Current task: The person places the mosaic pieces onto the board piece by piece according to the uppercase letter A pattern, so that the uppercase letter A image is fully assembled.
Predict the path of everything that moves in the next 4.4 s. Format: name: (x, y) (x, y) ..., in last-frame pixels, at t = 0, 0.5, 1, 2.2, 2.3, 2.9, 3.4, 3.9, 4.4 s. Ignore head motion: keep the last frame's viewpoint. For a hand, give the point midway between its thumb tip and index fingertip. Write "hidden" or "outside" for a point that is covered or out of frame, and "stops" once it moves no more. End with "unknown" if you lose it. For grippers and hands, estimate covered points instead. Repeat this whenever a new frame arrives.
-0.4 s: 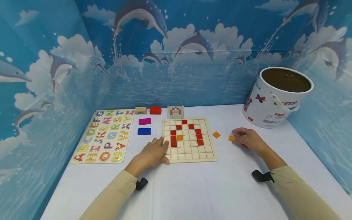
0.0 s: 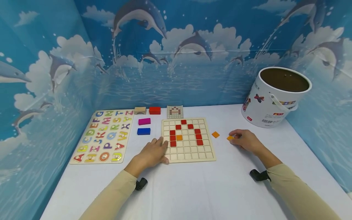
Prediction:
orange square mosaic tile: (230, 138) (231, 130) (219, 123) (185, 137) stops
orange square mosaic tile: (216, 134) (216, 134) (216, 134) (216, 134) (216, 134) (216, 134) (215, 134) (217, 134) (207, 128)
right hand: (235, 138) (236, 128) (225, 122) (200, 129) (207, 125) (223, 127) (221, 132) (221, 135) (212, 128)

